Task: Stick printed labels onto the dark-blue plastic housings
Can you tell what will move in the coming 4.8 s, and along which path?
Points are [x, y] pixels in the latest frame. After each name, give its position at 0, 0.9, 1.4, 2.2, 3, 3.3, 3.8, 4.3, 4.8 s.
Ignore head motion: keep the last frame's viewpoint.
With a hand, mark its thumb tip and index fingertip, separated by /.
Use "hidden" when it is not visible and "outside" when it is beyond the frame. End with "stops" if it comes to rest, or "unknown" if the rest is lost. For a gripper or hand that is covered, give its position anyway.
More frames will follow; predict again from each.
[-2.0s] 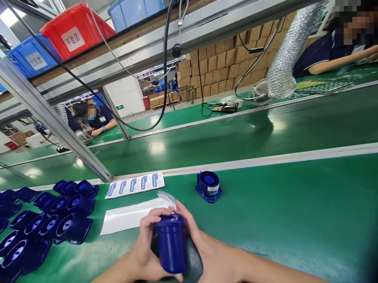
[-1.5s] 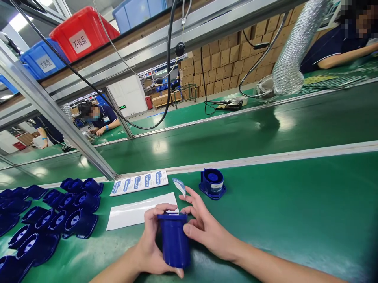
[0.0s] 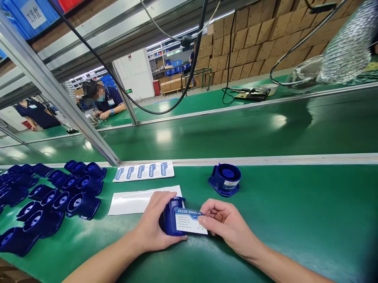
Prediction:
left hand: [186, 239]/[177, 194] [187, 240]/[178, 194] [187, 240]/[178, 194] [187, 240]/[178, 194] [186, 241]/[178, 194] [186, 241]/[178, 194] [186, 242]/[177, 194] [186, 241]/[178, 194] [183, 232]/[178, 195]
right hand: [196, 215]/[201, 220] [194, 219]/[198, 222] [194, 218]/[199, 223] [194, 218]/[199, 223] [192, 217]/[198, 220] [193, 216]/[191, 203] [193, 211]/[191, 203] [192, 211]/[192, 203] [190, 213]/[197, 225]

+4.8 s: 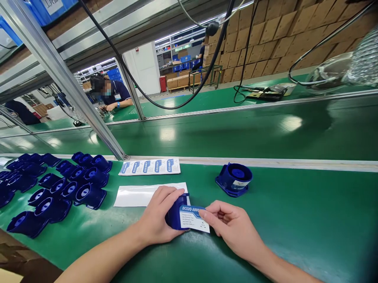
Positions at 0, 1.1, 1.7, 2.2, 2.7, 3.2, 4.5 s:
left hand: [189, 228]/[186, 191] [192, 233]/[189, 191] [192, 232]/[190, 191] [192, 232]/[189, 191] [192, 232]/[190, 191] [192, 233]/[189, 192] [190, 233]/[192, 196]
right hand: [198, 209]/[204, 222] [201, 212]/[213, 224] [199, 211]/[213, 225] [199, 213]/[212, 226] [198, 212]/[212, 225] [197, 211]/[211, 223] [198, 205]/[197, 192]

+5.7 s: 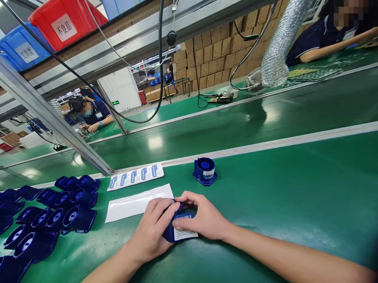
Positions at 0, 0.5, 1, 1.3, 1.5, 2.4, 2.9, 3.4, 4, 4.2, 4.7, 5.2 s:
dark-blue plastic housing: [178, 222] [171, 207] [168, 203] [168, 209] [170, 211] [171, 219] [172, 220] [171, 218] [171, 217] [172, 221] stops
blue and white printed label: [185, 226] [176, 209] [171, 203] [170, 208] [173, 209] [175, 223] [176, 222] [176, 219] [176, 218] [178, 223] stops
left hand: [177, 226]/[181, 204] [183, 222]/[160, 191] [178, 232]/[157, 185] [172, 225]/[161, 191] [170, 228]/[166, 194] [175, 227]/[169, 213] [176, 230]/[169, 218] [175, 229]/[169, 214] [178, 226]/[164, 214] [177, 223]/[165, 215] [175, 210]/[165, 215] [168, 205]/[166, 209]
right hand: [174, 227]/[176, 209] [180, 205]/[170, 188] [183, 223]/[173, 201] [178, 226]/[171, 194] [177, 226]/[171, 198] [176, 234]/[173, 212] [178, 235]/[175, 213] [178, 235]/[177, 213] [178, 230]/[178, 215] [178, 229]/[179, 217] [176, 217]/[179, 216] [181, 239]/[176, 215]

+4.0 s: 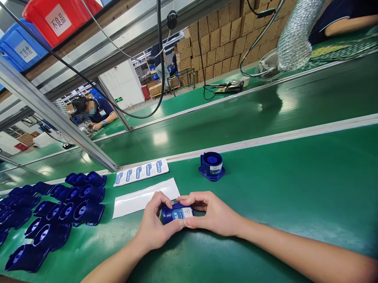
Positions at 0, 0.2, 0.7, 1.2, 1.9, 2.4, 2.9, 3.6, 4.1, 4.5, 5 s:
dark-blue plastic housing: [177, 213] [178, 217] [179, 218] [181, 217] [180, 220] [181, 224] [186, 225] [183, 222] [180, 199] [176, 210] [174, 213]
blue and white printed label: [182, 214] [183, 218] [183, 221] [184, 219] [185, 224] [185, 225] [192, 234] [188, 231] [184, 204] [178, 219] [175, 225]
left hand: [184, 222]/[169, 210] [183, 219]/[171, 211] [181, 206]/[170, 211] [173, 201]/[171, 205] [173, 202]/[172, 198] [171, 211]/[168, 193] [177, 220]/[173, 199] [175, 216]/[172, 195] [169, 206]/[165, 182] [171, 207]/[170, 192] [175, 210]/[162, 184]
right hand: [183, 226]/[183, 211] [184, 225]/[185, 213] [182, 213]/[185, 211] [187, 234]/[182, 210] [177, 207]/[180, 212] [178, 241]/[172, 217] [174, 223]/[179, 223] [197, 232]/[179, 208] [191, 197]/[176, 186] [184, 219]/[171, 192] [179, 213]/[169, 189]

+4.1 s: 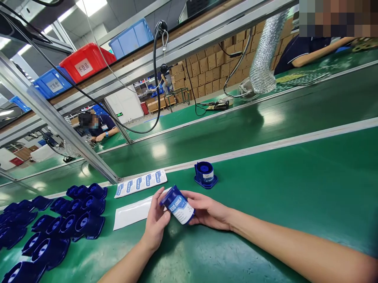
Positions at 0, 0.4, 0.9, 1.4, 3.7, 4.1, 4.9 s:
dark-blue plastic housing: [178, 205] [174, 216] [172, 218] [173, 215] [198, 180] stops
blue and white printed label: [181, 209] [176, 224] [173, 230] [171, 225] hidden hidden hidden
sheet of printed labels: [141, 182] [141, 182] [141, 182] [141, 182] [141, 185] [167, 205] [161, 207]
left hand: [167, 211]/[164, 190] [170, 212]/[169, 199] [173, 214]/[161, 191] [184, 232]/[160, 192] [137, 187]/[139, 188] [169, 218]/[170, 201] [168, 214]/[171, 218]
right hand: [186, 202]/[174, 194] [181, 221]/[169, 200] [176, 217]/[168, 197] [176, 215]/[171, 193] [183, 215]/[180, 214] [182, 192]/[180, 195] [183, 213]/[182, 218]

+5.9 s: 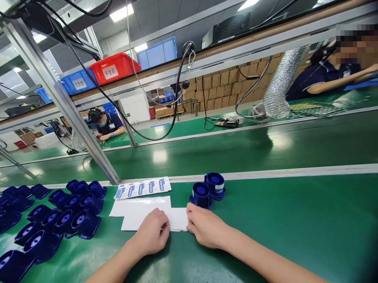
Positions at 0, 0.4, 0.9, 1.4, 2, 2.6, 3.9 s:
sheet of printed labels: [161, 219] [162, 220] [162, 220] [166, 223] [166, 230] [168, 225] [167, 223]
left hand: [166, 227]/[166, 233] [166, 228]/[166, 232] [167, 228]/[168, 233] [165, 231]/[165, 236] [160, 241]/[159, 238] [155, 228]/[153, 234] [143, 224]/[143, 229]
right hand: [190, 227]/[192, 230] [189, 224]/[191, 227] [181, 227]/[181, 230] [184, 228]/[187, 236] [186, 232]/[190, 241] [186, 231]/[189, 240] [189, 230]/[194, 240]

